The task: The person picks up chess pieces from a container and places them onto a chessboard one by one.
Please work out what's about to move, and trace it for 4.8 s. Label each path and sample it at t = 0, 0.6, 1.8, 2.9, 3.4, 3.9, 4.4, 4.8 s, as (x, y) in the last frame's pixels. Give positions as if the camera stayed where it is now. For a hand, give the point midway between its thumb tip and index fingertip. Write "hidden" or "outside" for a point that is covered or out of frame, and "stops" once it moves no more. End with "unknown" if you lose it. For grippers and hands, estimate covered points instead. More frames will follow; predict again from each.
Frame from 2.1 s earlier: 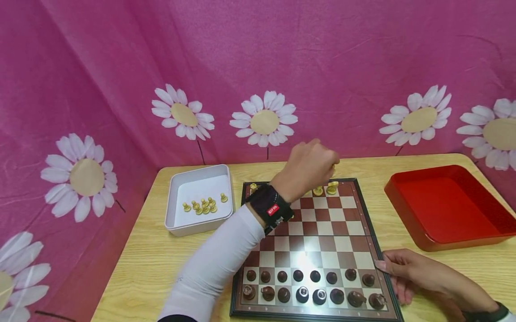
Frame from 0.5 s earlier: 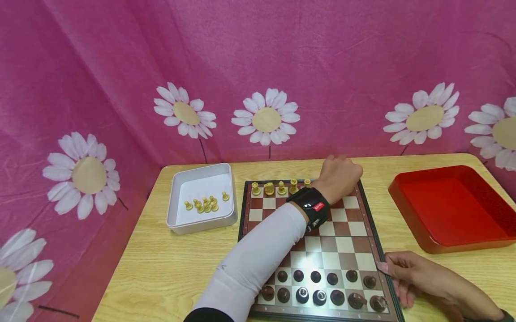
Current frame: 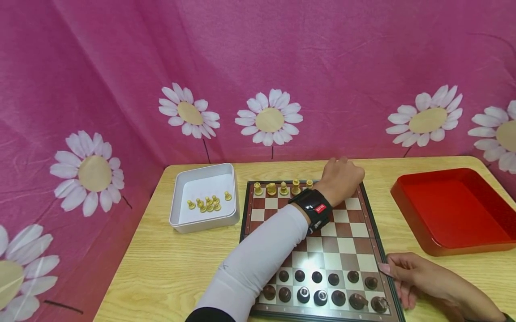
cream chess pawn: (191, 205) (191, 205) (191, 205) (192, 203) (189, 194) (207, 190) (229, 194) (248, 198)
left hand: (351, 180) (326, 170) (203, 189) (196, 198) (196, 189) (211, 187) (236, 190) (253, 194)

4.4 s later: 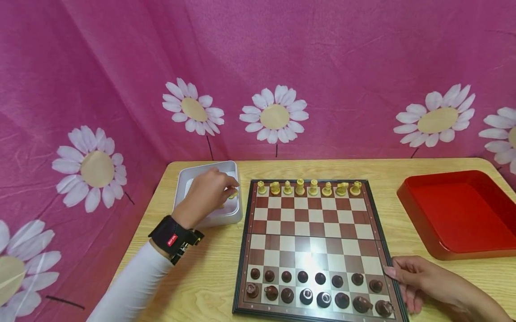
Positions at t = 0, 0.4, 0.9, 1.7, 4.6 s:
cream chess pawn: (233, 192) (252, 197) (263, 198) stops
left hand: (240, 188) (257, 192) (268, 193) (269, 196) (207, 196)

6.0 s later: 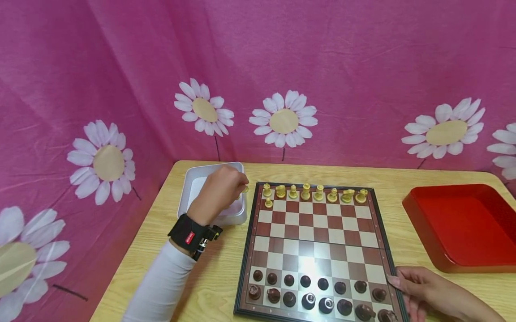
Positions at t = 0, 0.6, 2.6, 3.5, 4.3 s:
cream chess pawn: (245, 189) (272, 197) (280, 204) stops
left hand: (250, 185) (275, 193) (269, 187) (242, 188) (241, 192)

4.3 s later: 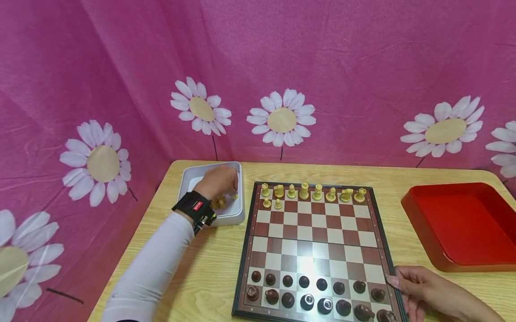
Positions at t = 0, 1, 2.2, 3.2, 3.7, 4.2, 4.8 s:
cream chess pawn: (234, 196) (242, 179) (291, 199) (292, 205) stops
left hand: (239, 192) (246, 173) (291, 194) (296, 198) (296, 200) (281, 188) (240, 178)

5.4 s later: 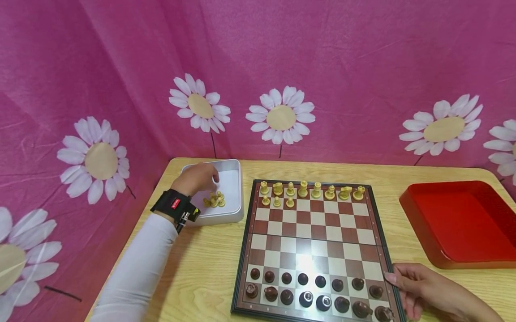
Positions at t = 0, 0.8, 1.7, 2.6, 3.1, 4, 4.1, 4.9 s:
cream chess pawn: hidden (213, 196) (221, 176) (266, 182) (295, 193) (303, 205) stops
left hand: (221, 185) (218, 194) (228, 174) (270, 177) (298, 187) (301, 199) (301, 199) (306, 198)

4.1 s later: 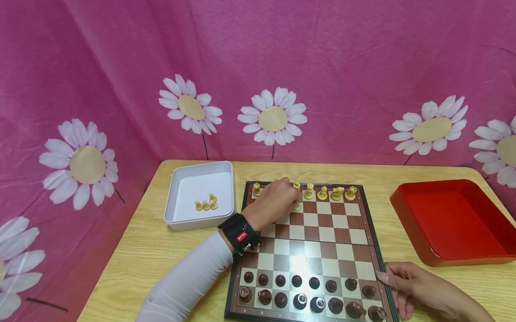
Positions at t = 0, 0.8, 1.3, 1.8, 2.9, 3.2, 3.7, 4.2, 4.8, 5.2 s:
cream chess pawn: (213, 198) (213, 198) (213, 198) (213, 198) (213, 198) (213, 198) (212, 197) (213, 184) (227, 175) (246, 176)
left hand: (294, 200) (299, 199) (292, 195) (262, 176) (220, 190) (218, 196) (215, 193) (220, 178) (234, 173) (252, 173)

